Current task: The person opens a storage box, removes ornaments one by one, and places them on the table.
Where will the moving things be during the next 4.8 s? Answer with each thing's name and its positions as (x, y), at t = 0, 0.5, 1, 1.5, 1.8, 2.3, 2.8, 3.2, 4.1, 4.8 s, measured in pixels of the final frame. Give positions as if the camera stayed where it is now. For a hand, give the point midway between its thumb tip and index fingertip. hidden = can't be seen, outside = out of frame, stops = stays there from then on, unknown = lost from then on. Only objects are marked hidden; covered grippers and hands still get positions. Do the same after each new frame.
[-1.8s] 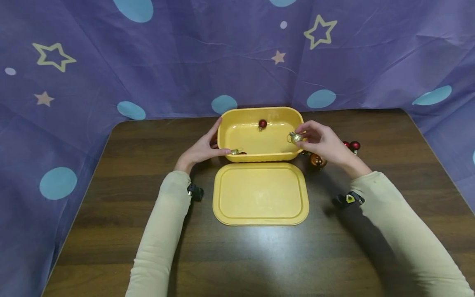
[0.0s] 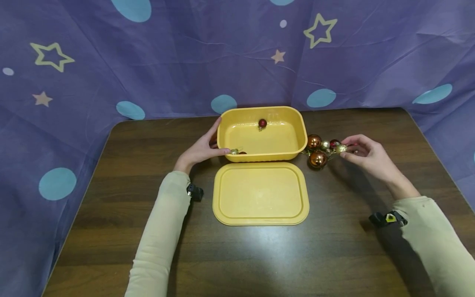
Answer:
small gold ball ornament: (341, 149) (336, 157) (332, 159) (334, 160) (330, 159) (327, 158) (331, 159) stops
right hand: (336, 149) (330, 156) (325, 159) (329, 160) (327, 160) (325, 158) (331, 157) (336, 151) (274, 139) (239, 146)

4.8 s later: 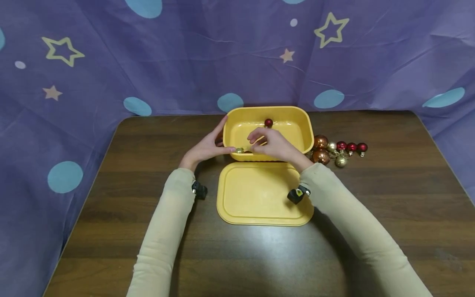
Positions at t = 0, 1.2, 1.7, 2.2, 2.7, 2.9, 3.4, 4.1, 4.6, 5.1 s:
small red ball ornament: (248, 152) (242, 151) (240, 145) (249, 140) (263, 140) (272, 140) (305, 140) (354, 154) (351, 160) (346, 160)
right hand: (245, 145) (237, 150) (237, 145) (244, 139) (258, 138) (266, 139) (301, 139) (350, 153) (347, 160) (342, 160)

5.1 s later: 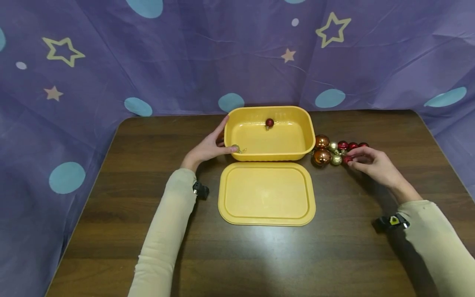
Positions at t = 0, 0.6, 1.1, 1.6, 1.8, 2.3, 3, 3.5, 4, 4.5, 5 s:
textured gold ball ornament: (235, 148) (235, 148) (235, 148) (235, 148) (235, 148) (235, 148) (235, 148) (235, 148) (237, 147) (240, 142) (251, 138)
right hand: (344, 159) (352, 156) (339, 145) (309, 139) (295, 140) (265, 140) (239, 145) (228, 146) (231, 150) (235, 141) (246, 136)

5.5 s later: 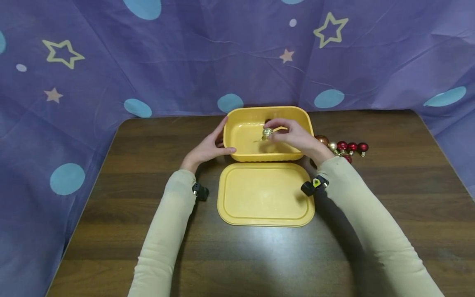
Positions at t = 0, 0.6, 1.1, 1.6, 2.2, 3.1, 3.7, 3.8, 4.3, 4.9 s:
textured gold ball ornament: (268, 133) (293, 131) (317, 138) (342, 144) (362, 155) (358, 159) stops
right hand: (262, 133) (288, 132) (312, 137) (337, 144) (357, 155) (354, 158) (358, 158) (360, 157) (348, 142) (311, 127)

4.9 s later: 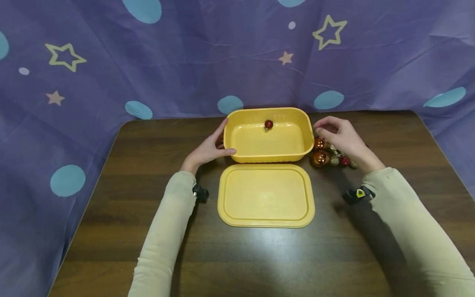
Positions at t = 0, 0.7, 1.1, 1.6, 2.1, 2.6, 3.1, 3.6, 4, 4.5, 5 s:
small dark red ball ornament: (269, 125) (269, 125) (269, 125) (268, 124) (265, 131) (265, 134) (263, 134) (278, 132) (296, 130) (323, 132) (361, 138)
right hand: (310, 128) (282, 126) (271, 126) (264, 123) (260, 131) (260, 134) (258, 134) (272, 132) (290, 130) (317, 131) (356, 137)

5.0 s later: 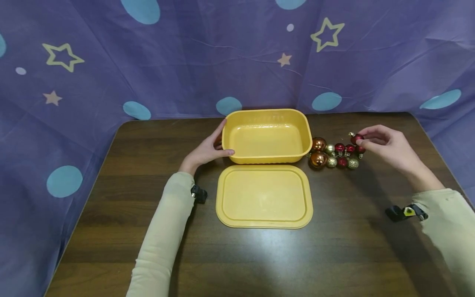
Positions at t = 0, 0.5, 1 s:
small dark red ball ornament: (358, 139) (371, 154) (364, 162)
right hand: (353, 139) (367, 153) (361, 160)

